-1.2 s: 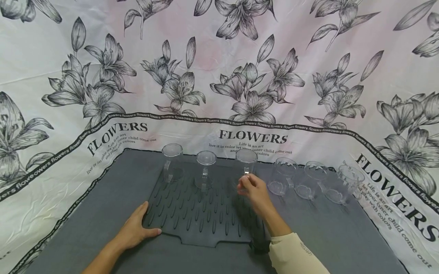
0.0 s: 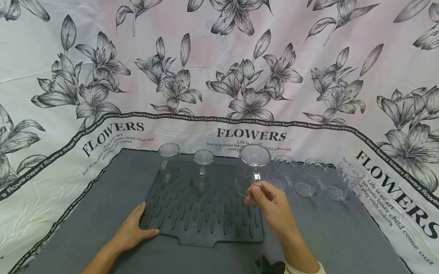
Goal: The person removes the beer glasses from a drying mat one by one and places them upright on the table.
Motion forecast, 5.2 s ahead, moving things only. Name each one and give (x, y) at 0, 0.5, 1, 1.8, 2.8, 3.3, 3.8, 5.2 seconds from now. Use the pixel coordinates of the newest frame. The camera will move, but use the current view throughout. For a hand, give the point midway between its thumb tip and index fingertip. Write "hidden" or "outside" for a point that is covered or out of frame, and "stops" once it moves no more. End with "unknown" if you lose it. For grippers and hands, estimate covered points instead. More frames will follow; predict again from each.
clear beer mug with handle: (253, 170) (263, 169) (262, 171) (264, 176) (262, 178) (255, 181) (247, 183) (240, 177)
right hand: (254, 191) (260, 191) (269, 189) (265, 199) (261, 205) (253, 211) (246, 212) (261, 190)

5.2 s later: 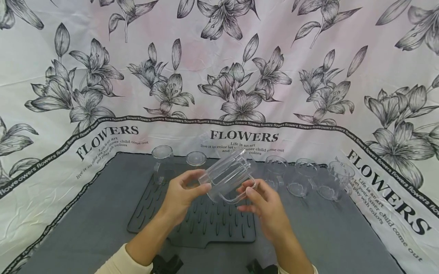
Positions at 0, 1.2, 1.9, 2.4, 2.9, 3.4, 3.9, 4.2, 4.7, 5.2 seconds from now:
clear beer mug with handle: (228, 177) (224, 181) (255, 176) (270, 177) (283, 180) (286, 190) (288, 199) (285, 200) (282, 203) (281, 208)
left hand: (211, 178) (218, 189) (197, 188) (176, 191) (160, 196) (150, 203) (146, 212) (145, 216) stops
right hand: (248, 188) (247, 196) (268, 196) (283, 198) (291, 200) (293, 207) (294, 213) (292, 215) (288, 218) (288, 221)

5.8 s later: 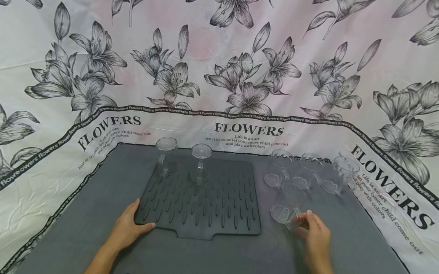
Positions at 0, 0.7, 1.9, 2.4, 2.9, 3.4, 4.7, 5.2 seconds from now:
right hand: (306, 212) (329, 209) (252, 172) (233, 165) (219, 164) (209, 166) (198, 172) (201, 175)

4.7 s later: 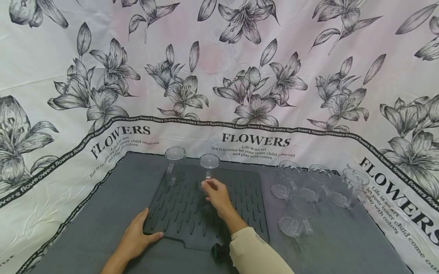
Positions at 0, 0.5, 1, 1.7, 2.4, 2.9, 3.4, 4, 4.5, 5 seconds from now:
clear beer mug with handle: (209, 173) (210, 174) (213, 177) (223, 182) (238, 185) (253, 184) (268, 177) (273, 176) (269, 178) (269, 183)
right hand: (206, 181) (209, 184) (212, 188) (222, 197) (238, 204) (251, 203) (264, 198) (269, 197) (272, 196) (267, 202)

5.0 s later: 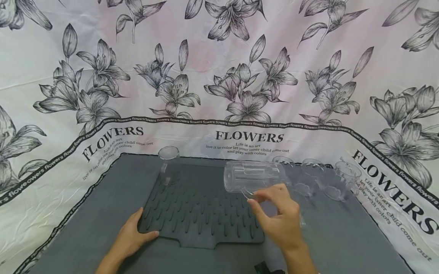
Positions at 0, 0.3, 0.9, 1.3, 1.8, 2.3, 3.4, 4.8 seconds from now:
clear beer mug with handle: (255, 177) (254, 178) (247, 181) (244, 183) (237, 184) (229, 183) (227, 183) (243, 180)
left hand: (155, 217) (158, 210) (193, 182) (216, 173) (220, 177) (211, 176) (215, 188) (209, 193)
right hand: (255, 197) (254, 201) (246, 206) (244, 208) (239, 211) (259, 188) (253, 195) (260, 197)

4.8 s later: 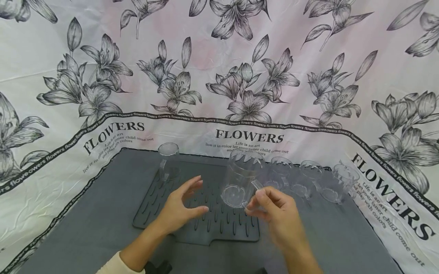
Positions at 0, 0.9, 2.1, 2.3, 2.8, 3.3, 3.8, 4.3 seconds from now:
clear beer mug with handle: (241, 179) (288, 171) (337, 182) (340, 185) (334, 197) (329, 207) (322, 212) (321, 214)
left hand: (208, 191) (165, 192) (149, 210) stops
right hand: (257, 196) (305, 192) (352, 201) (354, 205) (349, 216) (343, 223) (336, 226) (335, 228)

